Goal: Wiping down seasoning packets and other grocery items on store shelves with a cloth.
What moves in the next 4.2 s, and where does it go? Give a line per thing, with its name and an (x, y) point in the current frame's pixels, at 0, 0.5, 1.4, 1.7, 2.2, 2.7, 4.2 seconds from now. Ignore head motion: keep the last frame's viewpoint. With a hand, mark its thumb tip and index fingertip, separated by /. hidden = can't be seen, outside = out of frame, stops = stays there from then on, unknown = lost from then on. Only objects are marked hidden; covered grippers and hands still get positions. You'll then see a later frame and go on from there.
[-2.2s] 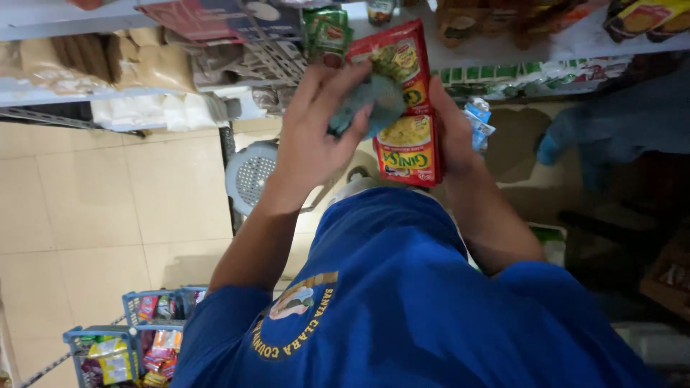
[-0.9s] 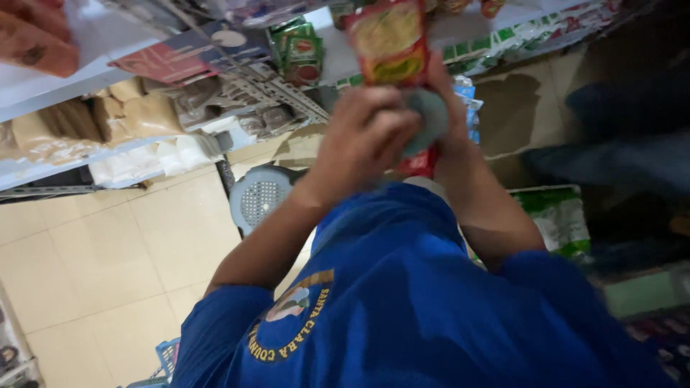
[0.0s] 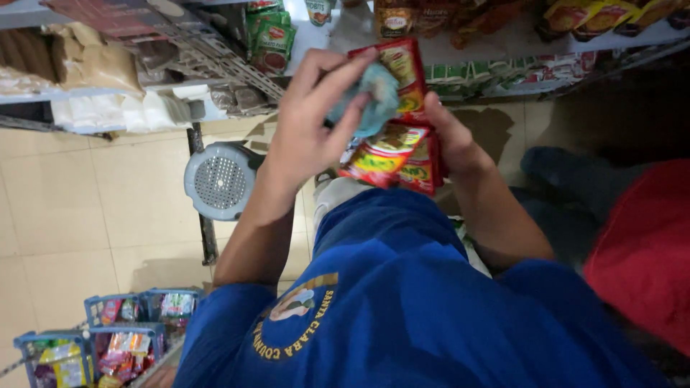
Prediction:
blue-green cloth: (370, 99) (355, 57) (358, 126) (400, 125) (422, 143) (386, 121) (342, 107)
strip of red Ginisa seasoning packets: (401, 121) (388, 125) (412, 101) (406, 105) (411, 82) (395, 83) (336, 129)
left hand: (366, 96)/(371, 52) (352, 66)/(349, 29) (362, 123)/(368, 101) (401, 121)/(408, 99) (409, 153)/(426, 139) (377, 133)/(387, 109) (328, 118)/(341, 101)
right hand: (429, 97)/(379, 92) (425, 95)/(368, 108) (451, 63)/(394, 70) (430, 76)/(373, 75) (453, 54)/(399, 52) (434, 58)/(382, 50) (379, 91)/(335, 92)

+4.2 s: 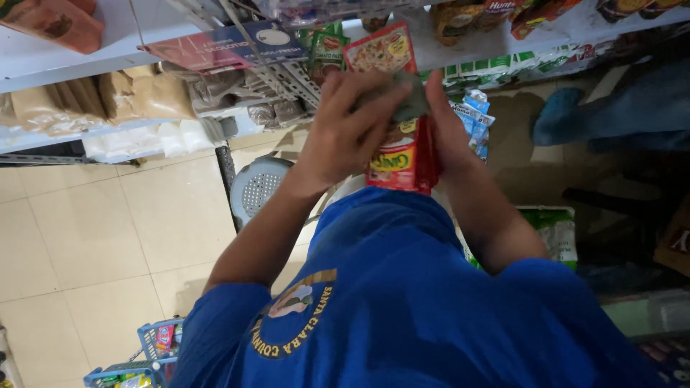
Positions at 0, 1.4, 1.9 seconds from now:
blue-green cloth: (404, 97) (508, 121) (472, 95)
strip of red Ginisa seasoning packets: (395, 121) (525, 120) (566, 50)
left hand: (389, 109)/(405, 91) (488, 129)/(520, 100) (469, 88)/(478, 68)
right hand: (438, 77)/(393, 84) (519, 129)/(499, 34) (626, 26)/(556, 25)

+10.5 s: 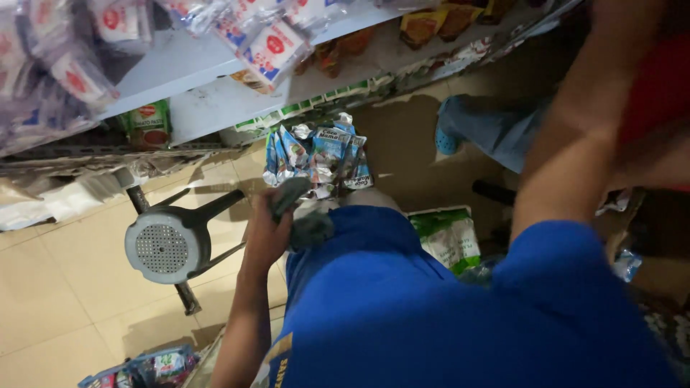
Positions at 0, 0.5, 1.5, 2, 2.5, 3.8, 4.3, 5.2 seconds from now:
blue-green cloth: (299, 212) (214, 189) (65, 275) (124, 219) (187, 191) (98, 233) (87, 230) (78, 217)
strip of red Ginisa seasoning packets: hidden (235, 129) outside (118, 176) (153, 147) (137, 162) (79, 213) (96, 221)
left hand: (292, 210)/(275, 191) (214, 216)/(196, 180) (85, 299)/(46, 282) (143, 247)/(109, 223) (191, 212)/(170, 193) (109, 244)/(90, 232) (88, 242)/(74, 232) (95, 232)/(71, 222)
right hand: (561, 27)/outside (268, 101)/(204, 94) (22, 239)/outside (147, 168)/(87, 152) (180, 128)/(120, 117) (142, 136)/(105, 132) (102, 200)/(69, 205) (102, 197)/(62, 189)

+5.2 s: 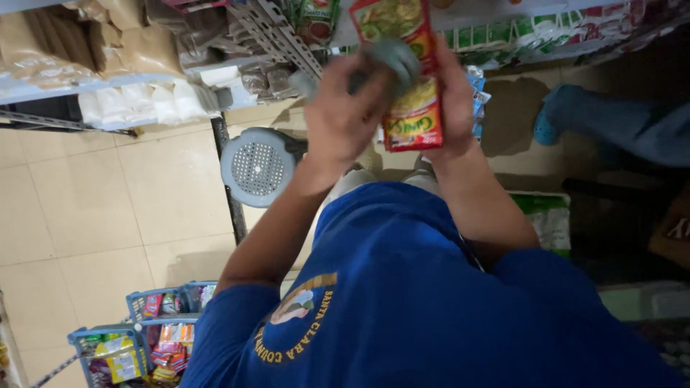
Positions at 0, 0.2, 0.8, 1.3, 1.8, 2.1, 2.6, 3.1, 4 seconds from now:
blue-green cloth: (388, 67) (452, 106) (477, 90) (463, 87) (397, 52) (393, 61) (416, 88) (412, 28) (497, 76)
strip of red Ginisa seasoning packets: (408, 73) (430, 48) (483, 15) (463, 19) (420, 62) (393, 75) (407, 37) (422, 75) (494, 38)
left hand: (386, 90)/(387, 68) (434, 131)/(444, 109) (468, 108)/(475, 86) (460, 105)/(459, 79) (399, 78)/(398, 52) (382, 84)/(383, 58) (408, 122)/(414, 90) (407, 68)/(413, 26) (498, 94)/(497, 68)
right hand: (439, 43)/(394, 29) (473, 15)/outside outside outside (441, 21)/(397, 23) (414, 38)/(376, 37) (452, 26)/(408, 1) (461, 44)/(425, 36) outside/(480, 1)

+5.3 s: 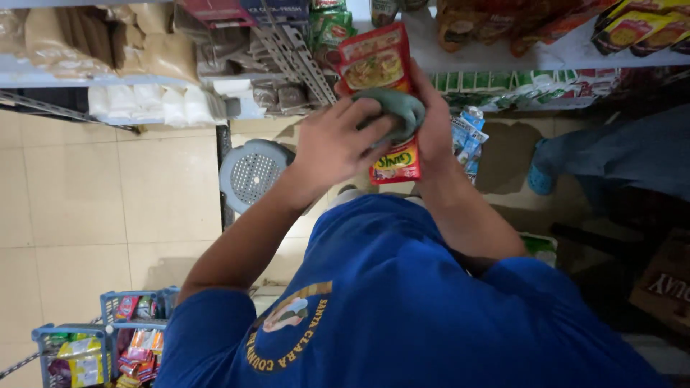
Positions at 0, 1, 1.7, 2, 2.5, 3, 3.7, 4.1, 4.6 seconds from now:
blue-green cloth: (394, 113) (446, 102) (439, 148) (369, 111) (351, 101) (311, 107) (404, 99) (436, 145) (401, 145)
strip of red Ginisa seasoning packets: (385, 92) (435, 71) (442, 63) (409, 59) (357, 72) (396, 114) (469, 44) (492, 27) (455, 36)
left hand: (382, 129)/(383, 111) (439, 118)/(441, 102) (437, 163)/(435, 147) (382, 130)/(372, 116) (356, 122)/(351, 104) (314, 80)/(313, 64) (385, 84)/(368, 68) (425, 101)/(449, 102) (400, 95)/(409, 77)
right hand: (416, 70)/(384, 64) (470, 43)/(433, 38) (477, 19)/(427, 28) (426, 49)/(389, 44) (389, 80)/(357, 69) (425, 86)/(385, 74) (486, 30)/(457, 5) outside (444, 43)/outside

